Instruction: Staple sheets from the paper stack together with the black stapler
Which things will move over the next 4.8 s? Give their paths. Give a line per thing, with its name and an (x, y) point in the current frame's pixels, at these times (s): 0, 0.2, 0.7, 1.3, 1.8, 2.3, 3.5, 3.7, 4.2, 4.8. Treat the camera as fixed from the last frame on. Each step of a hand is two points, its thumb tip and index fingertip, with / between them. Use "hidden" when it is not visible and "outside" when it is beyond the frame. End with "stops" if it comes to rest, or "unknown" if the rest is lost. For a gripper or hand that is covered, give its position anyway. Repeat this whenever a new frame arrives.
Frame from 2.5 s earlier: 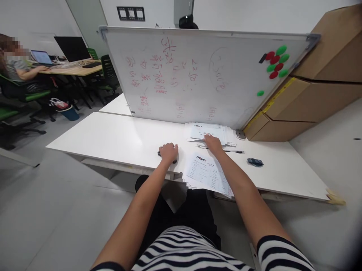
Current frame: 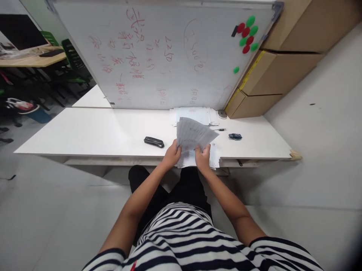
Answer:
set of printed table sheets: (195, 134) (193, 138) (185, 130) (187, 155) (177, 159) (172, 166) (183, 161) (190, 154) (199, 152) (203, 143)
left hand: (181, 145)/(182, 139) (179, 148)/(178, 141) (176, 145)/(179, 142) (157, 142)/(157, 138) (156, 144)/(158, 141) (163, 132)/(161, 135) (156, 135)/(156, 144) stops
right hand: (199, 145)/(202, 141) (198, 148)/(200, 143) (196, 151)/(201, 143) (199, 163)/(197, 157) (190, 165)/(187, 160) (178, 170)/(178, 168) (195, 163)/(193, 159) (205, 159)/(204, 158) (211, 157)/(210, 159) (210, 146)/(214, 141)

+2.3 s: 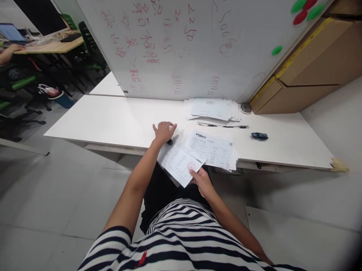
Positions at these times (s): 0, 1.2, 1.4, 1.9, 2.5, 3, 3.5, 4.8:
set of printed table sheets: (183, 163) (196, 159) (204, 152) (213, 150) (219, 141) (216, 144) (212, 149) (211, 150)
left hand: (176, 126)/(174, 128) (168, 129)/(167, 138) stops
right hand: (190, 169)/(189, 166) (210, 164)/(208, 159) (222, 161)/(220, 158) (228, 159)/(226, 160) (229, 145)/(233, 140) (232, 147)/(235, 145) (234, 137)/(240, 130) (214, 115)/(216, 115)

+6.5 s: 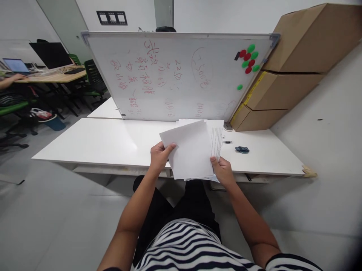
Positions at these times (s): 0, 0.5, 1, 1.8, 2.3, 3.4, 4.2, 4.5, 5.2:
set of sheets with red-stamped pale blue cover: (210, 147) (211, 150) (263, 153) (206, 157) (184, 182) (187, 173) (204, 156) (201, 159) (188, 168)
single white sheet with blank back: (188, 149) (188, 150) (187, 110) (197, 128) stops
left hand: (174, 144)/(172, 146) (175, 145)/(174, 150) (182, 121)/(183, 119) (192, 145)/(207, 154) unknown
right hand: (210, 157)/(207, 161) (214, 156)/(210, 157) (262, 179)/(263, 175) (222, 176)/(215, 167) (204, 194)/(195, 185) (202, 193)/(195, 182) (214, 164)/(216, 161) (211, 169)/(212, 166) (199, 179)/(199, 173)

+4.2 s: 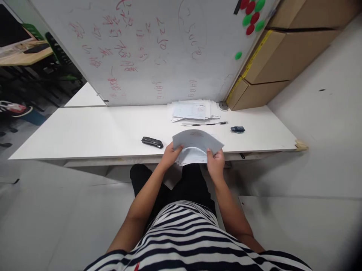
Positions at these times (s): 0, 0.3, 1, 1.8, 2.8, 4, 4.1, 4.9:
set of sheets with red-stamped pale blue cover: (197, 141) (194, 144) (182, 155) (178, 157) (173, 162) (172, 159) (173, 158) (204, 150)
left hand: (183, 144)/(184, 142) (180, 144)/(181, 144) (151, 129)/(155, 130) (154, 129)/(157, 142) (171, 137)/(167, 134) (161, 141)/(158, 145) (161, 139)/(158, 144) (158, 138)/(158, 143)
right hand: (208, 148)/(210, 144) (206, 153)/(207, 150) (194, 164)/(193, 157) (191, 166)/(191, 159) (182, 171)/(180, 175) (179, 171)/(178, 170) (180, 171)/(179, 169) (219, 163)/(217, 160)

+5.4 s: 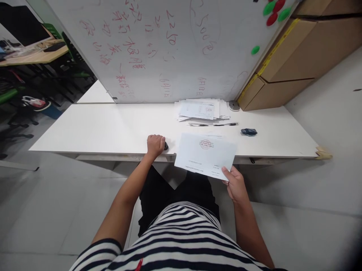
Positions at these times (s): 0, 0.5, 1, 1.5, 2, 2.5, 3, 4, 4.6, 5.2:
black stapler: (162, 145) (161, 145) (160, 146) (154, 145) stops
set of sheets with red-stamped pale blue cover: (205, 155) (205, 147) (202, 150) (199, 152) stops
set of sheets with red-stamped title page: hidden hidden hidden (197, 111) (199, 104) (198, 109) (198, 108) (199, 108) (196, 101) (207, 112)
left hand: (163, 138)/(163, 144) (163, 138)/(163, 144) (164, 138)/(164, 144) (165, 139)/(164, 144) (164, 139)/(164, 143) (164, 139)/(164, 144) (164, 139)/(164, 143) (164, 139)/(164, 143) (163, 139)/(164, 143) (167, 131)/(164, 123)
right hand: (223, 166)/(220, 164) (225, 151)/(226, 154) (222, 153)/(228, 145) (205, 123)/(206, 115) (211, 115)/(210, 114) (208, 116)/(208, 116) (209, 115)/(209, 116) (207, 116)/(209, 116) (211, 109)/(209, 109) (223, 130)/(218, 127)

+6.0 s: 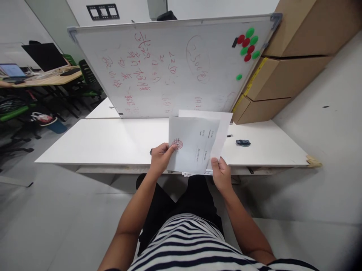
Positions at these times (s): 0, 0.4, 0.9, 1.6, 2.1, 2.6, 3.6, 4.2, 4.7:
black stapler: (154, 151) (154, 151) (154, 151) (154, 151) (154, 151) (162, 153) (161, 155) (160, 153) (162, 156)
set of sheets with red-stamped title page: (198, 143) (195, 146) (192, 142) (200, 150) (196, 142) (202, 155) (184, 171) (179, 173) (178, 173)
left hand: (175, 146)/(173, 152) (179, 147)/(177, 154) (179, 144)/(170, 136) (190, 152)/(186, 149) (189, 151)/(186, 147) (175, 160)/(171, 149) (166, 160)/(167, 156) (176, 144)/(174, 143) (160, 140)/(164, 141)
right hand: (212, 159)/(208, 157) (213, 163)/(207, 160) (213, 156)/(201, 154) (207, 159)/(207, 163) (212, 163)/(211, 156) (210, 173)/(208, 178) (196, 179)/(196, 186) (188, 180)/(187, 184) (188, 180)/(186, 178)

